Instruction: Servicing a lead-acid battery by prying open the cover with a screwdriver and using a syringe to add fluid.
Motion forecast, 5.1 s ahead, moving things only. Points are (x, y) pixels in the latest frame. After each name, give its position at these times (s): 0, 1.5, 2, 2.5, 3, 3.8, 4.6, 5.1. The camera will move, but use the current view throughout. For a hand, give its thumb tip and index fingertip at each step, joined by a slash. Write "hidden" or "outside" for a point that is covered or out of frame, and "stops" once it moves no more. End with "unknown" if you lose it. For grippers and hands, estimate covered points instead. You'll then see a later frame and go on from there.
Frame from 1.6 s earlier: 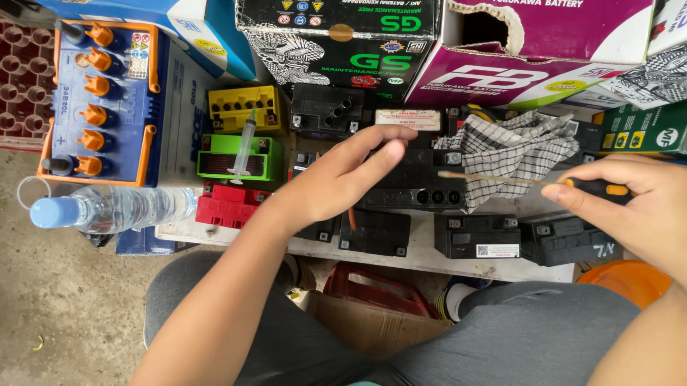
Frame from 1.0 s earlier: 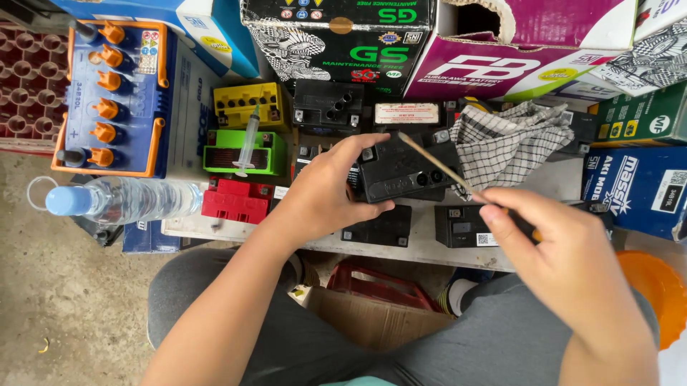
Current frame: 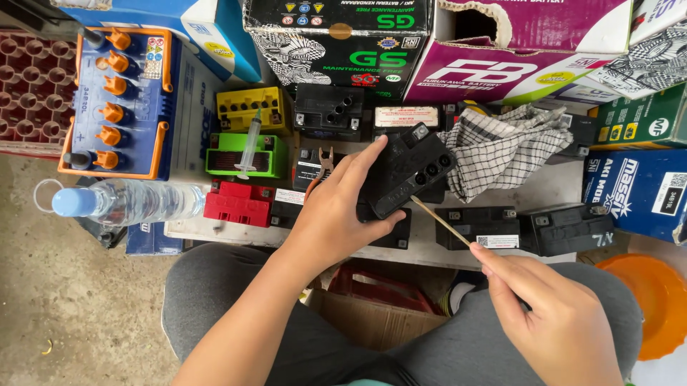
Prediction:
screwdriver with black and orange handle: (476, 251) (463, 255) (465, 250) (465, 250) (461, 264) (453, 257) (478, 248) (471, 240)
right hand: (497, 271)/(477, 247) (473, 272)/(461, 248) (474, 266)/(462, 244) (475, 269)/(463, 247) (479, 283)/(465, 264) (459, 272)/(449, 251) (495, 267)/(477, 246) (478, 256)/(470, 233)

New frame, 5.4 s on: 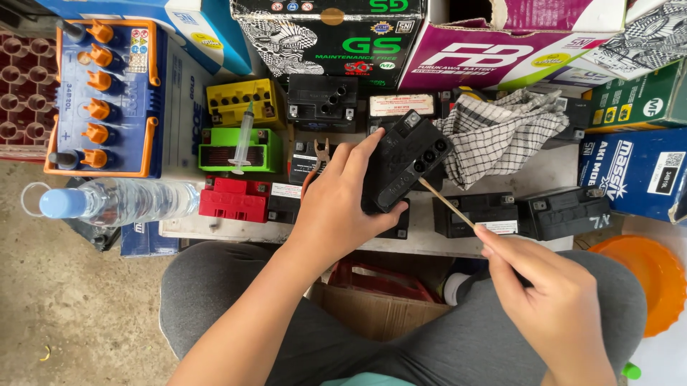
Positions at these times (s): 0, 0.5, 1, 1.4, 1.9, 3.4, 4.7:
screwdriver with black and orange handle: (479, 232) (469, 238) (464, 237) (462, 241) (433, 238) (494, 198) (481, 134)
black battery cover strip: (396, 187) (396, 186) (395, 184) (395, 185) (380, 186) (303, 95) (305, 97)
left hand: (401, 210)/(380, 132) (402, 210)/(379, 132) (402, 208)/(379, 130) (403, 209)/(379, 132) (401, 207)/(379, 131) (308, 97)/(305, 89) (311, 113)/(302, 83)
right hand: (494, 251)/(483, 229) (478, 253)/(469, 234) (470, 254)/(463, 232) (470, 258)/(461, 233) (444, 257)/(432, 229) (484, 230)/(498, 187) (493, 160)/(490, 137)

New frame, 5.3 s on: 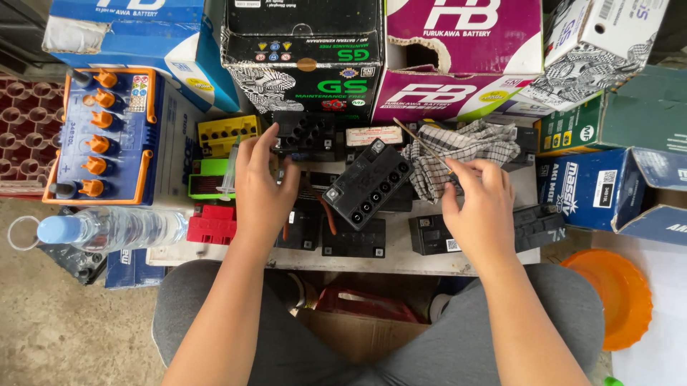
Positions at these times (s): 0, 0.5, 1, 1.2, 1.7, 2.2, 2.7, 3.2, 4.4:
clear plastic syringe: hidden hidden hidden hidden hidden hidden (198, 263) (330, 258) (464, 285)
left hand: (285, 165)/(275, 127) (269, 208)/(266, 177) (250, 259)/(251, 249) (218, 269)/(210, 251) (228, 260)/(208, 244) (230, 259)/(209, 247) (230, 290)/(206, 268) (311, 283)/(306, 271) (446, 324)/(450, 303)
right hand: (451, 188)/(448, 162) (459, 181)/(460, 153) (460, 189)/(466, 169) (454, 206)/(455, 192) (424, 216)/(419, 205) (427, 209)/(422, 198) (423, 211)/(420, 201) (403, 231)/(403, 217) (459, 293)/(459, 292)

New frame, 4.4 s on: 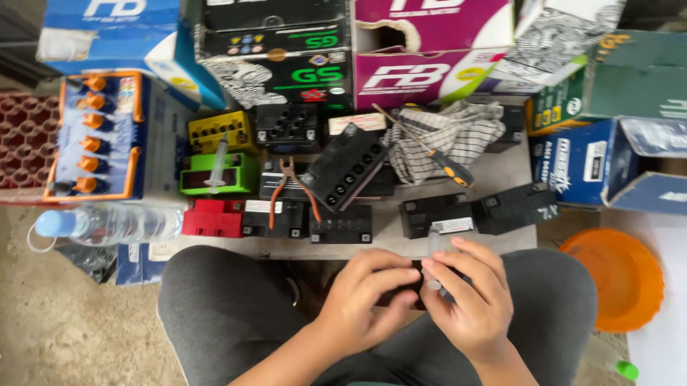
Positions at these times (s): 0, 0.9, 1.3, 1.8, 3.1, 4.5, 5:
clear plastic syringe: (434, 257) (660, 320) (642, 332) (618, 312) (602, 287) (608, 294) (624, 290)
left hand: (412, 293)/(415, 273) (634, 342)/(640, 339) (625, 321)/(632, 323) (584, 305)/(586, 309) (591, 305)/(595, 294) (599, 310)/(590, 309) (599, 315)/(583, 310)
right hand: (430, 265)/(428, 264) (641, 333)/(650, 326) (632, 319)/(648, 319) (609, 306)/(627, 301) (585, 292)/(591, 295) (600, 295)/(604, 292) (603, 293)/(613, 288)

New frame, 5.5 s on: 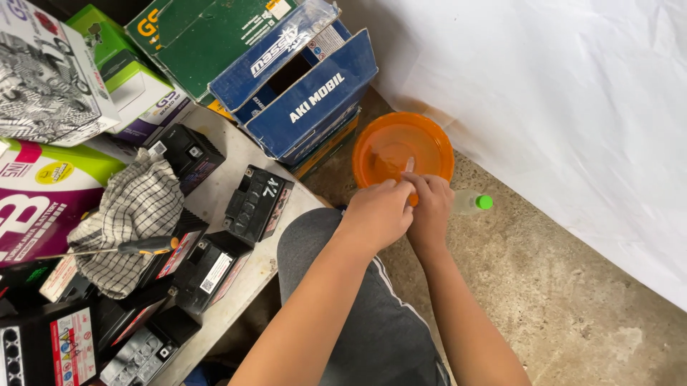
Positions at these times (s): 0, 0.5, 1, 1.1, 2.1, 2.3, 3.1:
clear plastic syringe: (409, 174) (407, 189) (339, 247) (319, 261) outside outside outside
left hand: (408, 207)/(404, 193) (405, 198)/(409, 175) (301, 236)/(300, 216) (280, 250)/(276, 232) outside outside outside
right hand: (415, 189)/(414, 169) (408, 192)/(409, 182) (322, 229)/(322, 218) (300, 246)/(299, 234) outside outside outside

